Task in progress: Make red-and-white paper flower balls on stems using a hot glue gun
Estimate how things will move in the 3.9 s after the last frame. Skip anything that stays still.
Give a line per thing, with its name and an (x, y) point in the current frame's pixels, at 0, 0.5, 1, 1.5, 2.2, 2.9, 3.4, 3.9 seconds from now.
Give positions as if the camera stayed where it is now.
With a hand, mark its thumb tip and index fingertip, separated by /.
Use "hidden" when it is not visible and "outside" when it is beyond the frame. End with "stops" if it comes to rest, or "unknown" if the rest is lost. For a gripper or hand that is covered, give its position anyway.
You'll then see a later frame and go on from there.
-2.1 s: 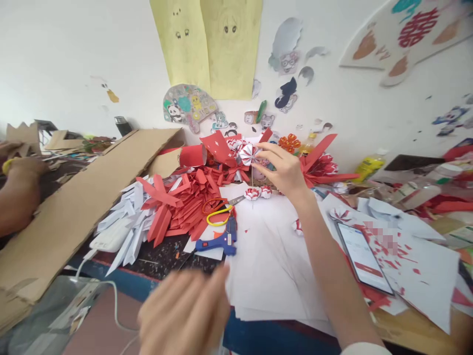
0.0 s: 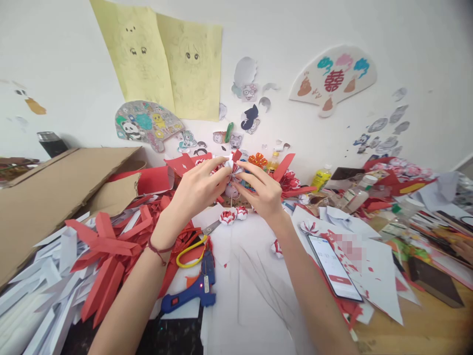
left hand: (225, 176)/(231, 174) (222, 177)/(230, 175) (222, 177)/(229, 176) (221, 176)/(228, 177) (222, 177)/(228, 178) (222, 176)/(228, 178) (232, 185)/(233, 187) (242, 192)/(239, 199)
right hand: (239, 181)/(234, 177) (239, 182)/(233, 177) (239, 183)/(232, 176) (239, 183)/(232, 177) (238, 184)/(234, 178) (238, 184)/(231, 179) (241, 182)/(233, 174) (234, 186)/(230, 190)

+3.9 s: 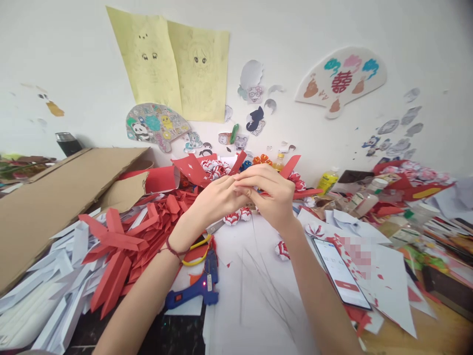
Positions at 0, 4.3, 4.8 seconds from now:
red-and-white paper flower ball on a wire stem: hidden (243, 184) (240, 174)
left hand: (246, 191)/(243, 198) (236, 187)/(239, 184) (230, 177)/(234, 175)

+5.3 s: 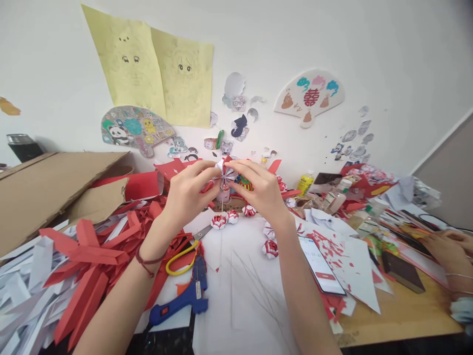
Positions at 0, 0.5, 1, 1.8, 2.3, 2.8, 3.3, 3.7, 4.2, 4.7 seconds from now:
right hand: (232, 182)/(224, 164) (227, 185)/(222, 166) (230, 181)/(221, 176) (230, 181)/(222, 180) (235, 178)/(227, 176) (241, 175)/(238, 181) (242, 176)/(237, 182) (242, 177)/(237, 183) stops

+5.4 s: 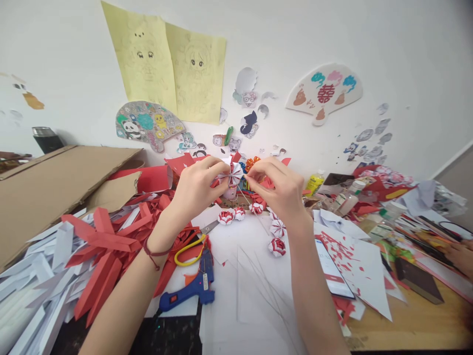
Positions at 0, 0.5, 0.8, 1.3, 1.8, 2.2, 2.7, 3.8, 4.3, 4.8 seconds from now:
red-and-white paper flower ball on a wire stem: (234, 174) (235, 174) (235, 173) (236, 175) (237, 169) (237, 167) (238, 166) (256, 158) stops
left hand: (226, 177)/(229, 175) (226, 176)/(229, 175) (224, 176)/(229, 176) (226, 177)/(230, 177) (224, 175)/(230, 163) (224, 175)/(230, 163) (226, 168)/(226, 163) unknown
right hand: (253, 175)/(250, 180) (254, 174)/(250, 178) (249, 174)/(241, 162) (235, 186)/(227, 161) (238, 181)/(235, 156) (237, 180)/(236, 153) (236, 179)/(238, 154) (251, 166)/(258, 147) (251, 168)/(257, 149) (252, 166)/(259, 143)

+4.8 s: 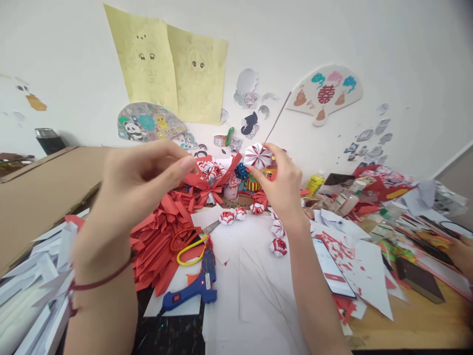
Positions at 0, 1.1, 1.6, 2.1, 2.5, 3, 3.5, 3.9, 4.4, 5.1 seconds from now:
red-and-white paper flower ball on a wire stem: (257, 157) (239, 162) (256, 156) (254, 157) (249, 160) (241, 196) (255, 213) (256, 215) (259, 219) (259, 219)
right hand: (254, 167)/(260, 144) (241, 172)/(241, 147) (252, 166)/(258, 143) (251, 166)/(257, 143) (248, 171)/(250, 148) (236, 203)/(242, 187) (246, 218)/(253, 210) (258, 220)/(262, 214) (243, 241)/(239, 237) (260, 273)/(253, 268)

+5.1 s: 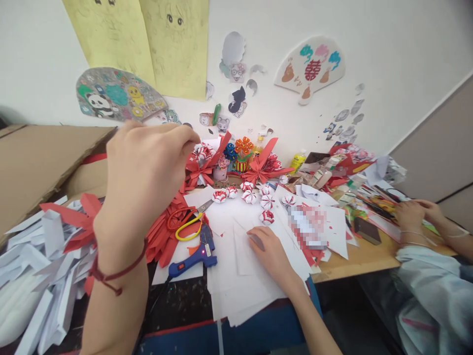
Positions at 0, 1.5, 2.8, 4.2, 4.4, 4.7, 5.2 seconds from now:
blue hot glue gun: (201, 253) (201, 253) (168, 253) (162, 257) (163, 249) (174, 229) (185, 218)
left hand: (189, 139)/(196, 146) (186, 277)/(184, 257) (151, 278)/(157, 253) (147, 282)/(153, 263) (154, 274)/(161, 267) (171, 246)/(180, 255) (184, 233)/(190, 246)
right hand: (253, 239)/(246, 236) (329, 330)/(324, 338) (213, 213)/(211, 216) (217, 212)/(210, 216) (216, 214)/(210, 216) (218, 217)/(216, 221) (221, 218)/(220, 226)

